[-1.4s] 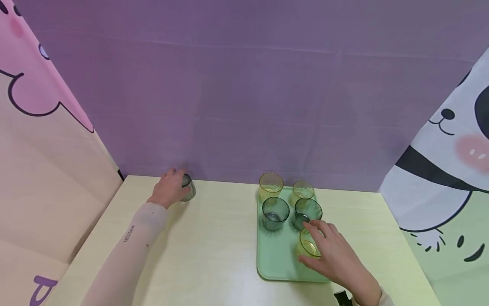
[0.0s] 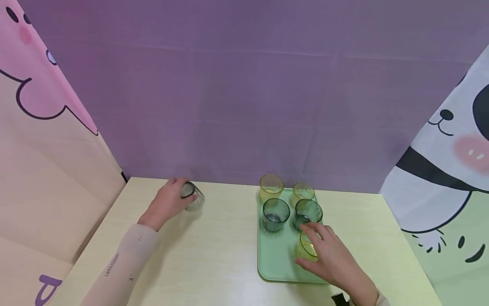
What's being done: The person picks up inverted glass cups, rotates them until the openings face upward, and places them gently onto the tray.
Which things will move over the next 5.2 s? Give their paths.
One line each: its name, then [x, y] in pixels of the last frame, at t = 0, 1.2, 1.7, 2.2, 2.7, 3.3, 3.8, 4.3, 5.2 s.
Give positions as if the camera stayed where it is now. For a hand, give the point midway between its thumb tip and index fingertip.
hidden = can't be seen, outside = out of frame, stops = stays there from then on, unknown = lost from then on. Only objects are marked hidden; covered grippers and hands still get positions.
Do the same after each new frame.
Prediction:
smoky gray glass cup: [193, 196] [199, 211] [206, 214] [214, 215] [219, 216] [231, 223] [238, 227] [241, 229] [242, 229]
left hand: [188, 187] [192, 199] [196, 203] [198, 205] [202, 207] [214, 214] [221, 218] stops
right hand: [291, 240] [285, 230] [283, 224] [279, 223] [275, 221] [264, 221] [249, 223] stops

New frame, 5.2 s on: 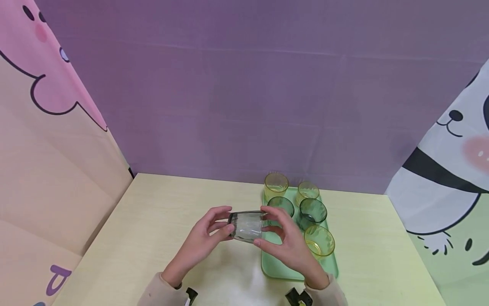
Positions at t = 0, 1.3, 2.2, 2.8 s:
smoky gray glass cup: [247, 226] [266, 228] [279, 240] [280, 242]
left hand: [227, 216] [207, 219] [205, 221] [203, 222]
right hand: [251, 221] [260, 224] [267, 234] [268, 236]

